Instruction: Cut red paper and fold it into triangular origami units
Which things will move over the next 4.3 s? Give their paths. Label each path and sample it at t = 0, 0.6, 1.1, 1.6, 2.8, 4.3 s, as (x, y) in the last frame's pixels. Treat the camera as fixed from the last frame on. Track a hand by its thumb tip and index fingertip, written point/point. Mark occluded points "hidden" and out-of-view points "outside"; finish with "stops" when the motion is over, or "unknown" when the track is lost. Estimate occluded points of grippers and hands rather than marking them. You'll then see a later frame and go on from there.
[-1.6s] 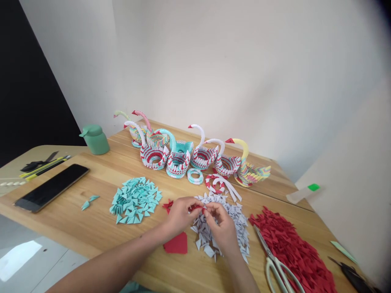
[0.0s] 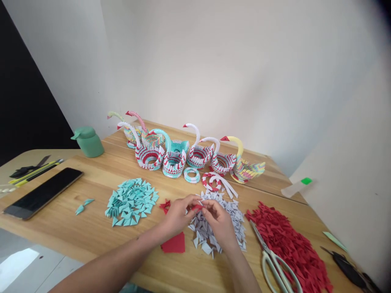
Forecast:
left hand: (199, 209)/(203, 202) (203, 206)/(201, 212) (199, 207)/(198, 214) (198, 202)/(195, 210) (202, 208)/(197, 215) (203, 209)/(199, 215)

